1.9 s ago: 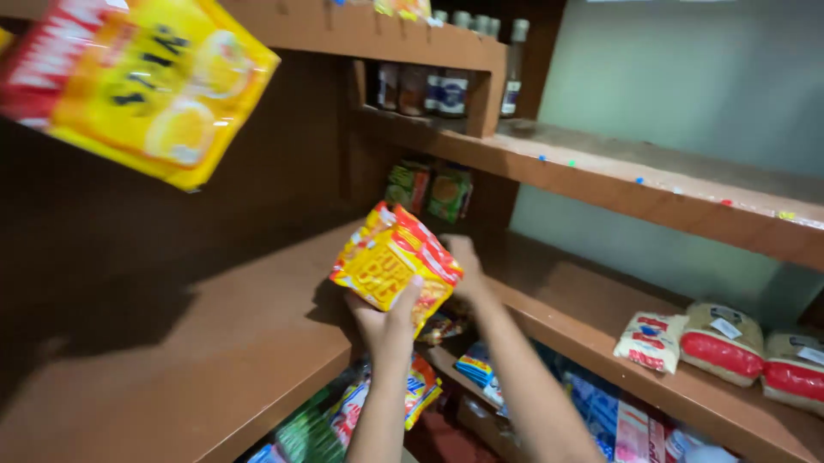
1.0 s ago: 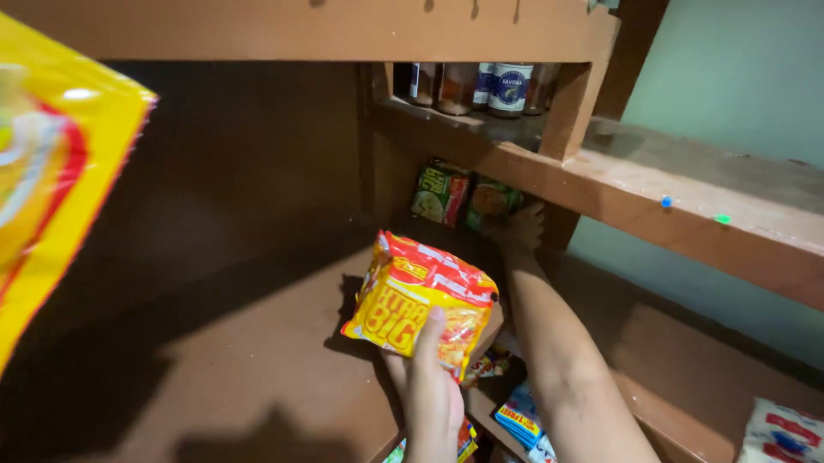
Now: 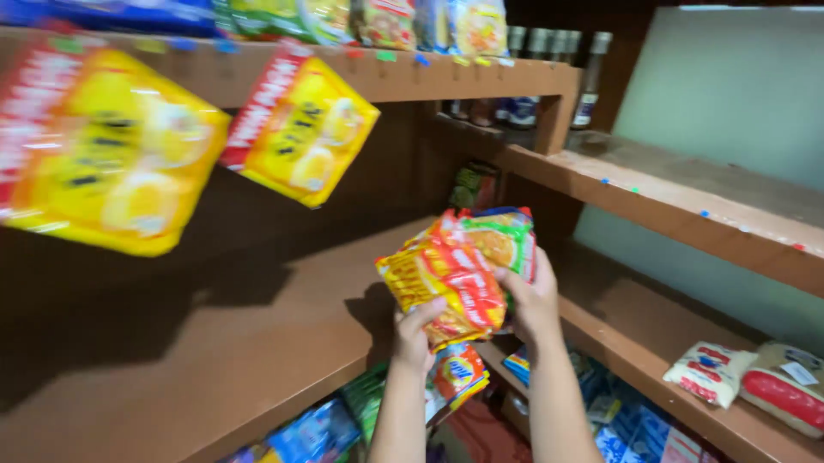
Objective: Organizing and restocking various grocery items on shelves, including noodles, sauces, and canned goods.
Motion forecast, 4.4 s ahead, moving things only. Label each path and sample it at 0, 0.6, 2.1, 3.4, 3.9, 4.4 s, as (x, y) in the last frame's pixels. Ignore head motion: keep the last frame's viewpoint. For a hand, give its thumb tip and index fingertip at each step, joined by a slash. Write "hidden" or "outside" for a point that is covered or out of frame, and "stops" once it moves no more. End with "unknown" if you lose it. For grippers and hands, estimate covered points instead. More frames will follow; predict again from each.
bunch of yellow and red noodle packets: (444, 283) outside hidden hidden outside outside
blue Extra Big noodle packet: (505, 213) outside outside outside outside outside
green pancit canton packet: (502, 244) outside hidden hidden hidden outside
left hand: (436, 299)/(430, 267) (597, 29)/outside unknown
right hand: (502, 267)/(513, 240) outside unknown

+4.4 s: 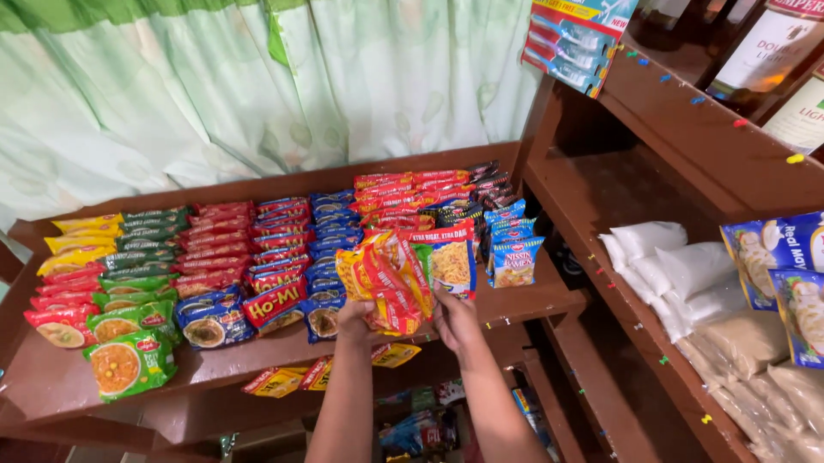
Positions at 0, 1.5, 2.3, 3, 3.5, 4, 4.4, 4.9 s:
bunch of yellow and red noodle packets: (384, 283) (340, 290) (359, 291) (413, 252) (392, 247) (368, 259) (376, 271) (369, 267)
blue Extra Big noodle packet: (444, 262) (405, 252) (425, 256) (479, 224) (457, 217) (437, 234) (458, 251) (471, 203)
green pancit canton packet: (422, 261) (383, 276) (403, 281) (459, 244) (436, 234) (411, 249) (416, 261) (405, 254)
reddish-brown Nissin Ramen packet: hidden hidden hidden (567, 179) (581, 165) (577, 171) stops
black Nissin Ramen packet: hidden hidden hidden (590, 177) (605, 158) (609, 175) stops
dark Nissin Ramen packet: hidden hidden hidden (608, 169) (624, 155) (635, 186) stops
left hand: (368, 307)/(382, 271) (328, 319)/(333, 270) (350, 321)/(363, 270) (404, 277)/(416, 234) (389, 271)/(399, 232) (360, 284)/(366, 238) (363, 293)/(372, 254) (355, 290)/(360, 254)
right hand: (438, 284)/(434, 273) (458, 269)/(446, 231) (475, 297)/(460, 257) (566, 184)/(608, 183) (547, 183)/(626, 170) (470, 222)/(477, 192) (464, 238)/(472, 225) (476, 193)/(481, 176)

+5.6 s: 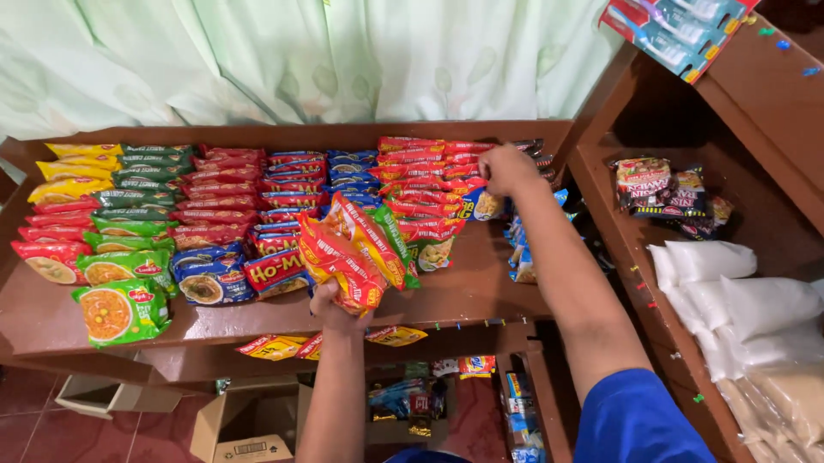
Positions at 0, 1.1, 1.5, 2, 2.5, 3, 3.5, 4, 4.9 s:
bunch of yellow and red noodle packets: (348, 257) (340, 268) (294, 320) (147, 362) (19, 403) (35, 344) (45, 311) (77, 298) (56, 297)
blue Extra Big noodle packet: (480, 201) (479, 183) stops
green pancit canton packet: (394, 242) (442, 266) (353, 283) (75, 367) outside outside outside outside outside
left hand: (331, 284)/(340, 236) (323, 300)/(345, 247) (272, 363)/(293, 301) (114, 401)/(146, 344) outside/(17, 382) (1, 372)/(38, 332) (4, 336)/(47, 292) (40, 316)/(85, 284) (13, 326)/(58, 281)
right hand: (491, 190)/(487, 175) (465, 264)/(456, 257) (397, 284)/(407, 253) (193, 357)/(207, 316) (68, 356)/(84, 340) (111, 306)/(125, 287) (113, 297)/(124, 277) (146, 294)/(158, 274) (66, 294)/(98, 269)

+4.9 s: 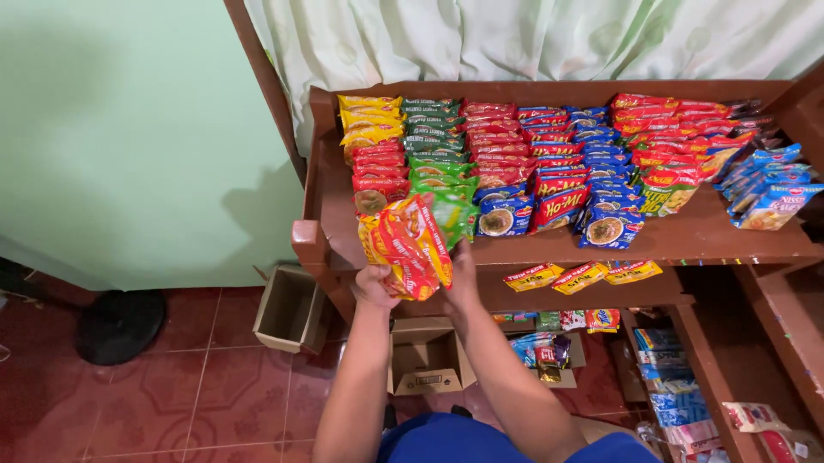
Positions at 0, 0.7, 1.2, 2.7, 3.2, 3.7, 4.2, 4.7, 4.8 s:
bunch of yellow and red noodle packets: (406, 247) (400, 243) (401, 252) (391, 244) (391, 243) (430, 261) (534, 283) (641, 314) (651, 321)
left hand: (382, 270)/(396, 233) (386, 263)/(392, 224) (384, 270)/(394, 236) (376, 261)/(388, 234) (377, 261)/(387, 232) (419, 276)/(417, 235) (520, 277)/(503, 246) (620, 291)/(608, 271) (638, 292)/(625, 278)
right hand: (431, 245)/(443, 224) (451, 257)/(487, 231) (435, 248)/(471, 204) (422, 242)/(482, 201) (447, 249)/(486, 226) (460, 267)/(456, 246) (563, 289)/(562, 274) (701, 333)/(686, 309) (708, 335)/(697, 310)

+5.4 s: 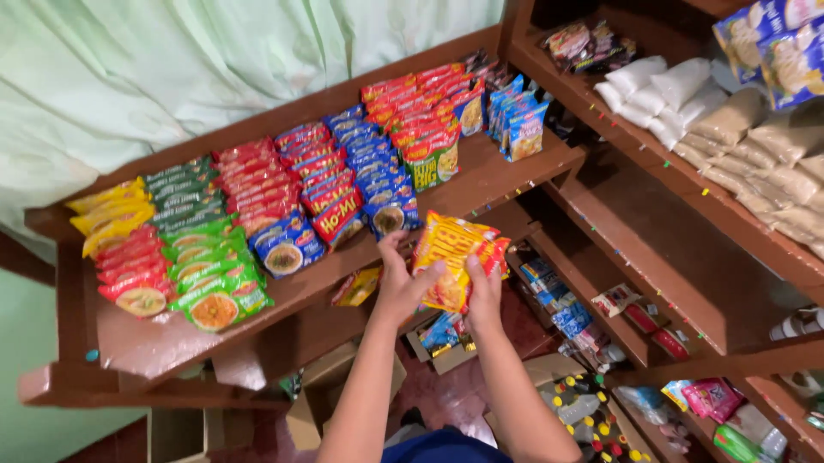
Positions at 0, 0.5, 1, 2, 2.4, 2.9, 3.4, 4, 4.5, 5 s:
bunch of yellow and red noodle packets: (457, 260) (436, 190) (513, 106) (522, 74) (524, 68) (526, 69) (548, 31) (559, 27) (536, 61) (538, 60)
left hand: (438, 263)/(404, 233) (449, 237)/(430, 213) (489, 178)/(464, 147) (480, 129)/(469, 93) (471, 126)/(454, 100) (477, 123)/(480, 99) (481, 91)/(479, 90) (493, 112)/(461, 104) (475, 121)/(466, 113) (475, 121)/(473, 111)
right hand: (472, 256)/(468, 241) (484, 223)/(468, 209) (519, 172)/(519, 160) (490, 134)/(487, 133) (486, 141)/(487, 136) (472, 153)/(494, 127) (481, 144)/(495, 112) (516, 115)/(516, 104) (513, 132)/(522, 123) (474, 159)/(483, 127)

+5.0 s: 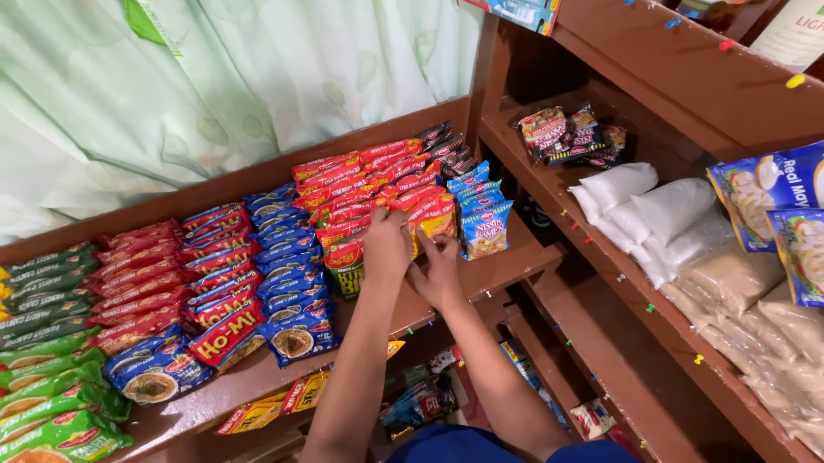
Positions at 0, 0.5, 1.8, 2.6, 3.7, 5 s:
bunch of yellow and red noodle packets: (429, 219) (441, 171) stops
reddish-brown Nissin Ramen packet: (543, 130) (543, 130) (489, 110) (438, 224) stops
black Nissin Ramen packet: (583, 135) (583, 135) (538, 115) (512, 205) (491, 213) (408, 238)
dark Nissin Ramen packet: (613, 143) (613, 143) hidden hidden hidden (493, 209)
left hand: (406, 228)/(403, 215) (515, 167)/(508, 155) (490, 118)/(471, 118) (432, 218)/(433, 191) (449, 201)/(449, 190) (414, 234)/(410, 206)
right hand: (408, 268)/(420, 231) (531, 177)/(543, 159) (552, 112)/(562, 104) (532, 205)/(539, 197) (507, 208)/(519, 199) (506, 215)/(516, 212)

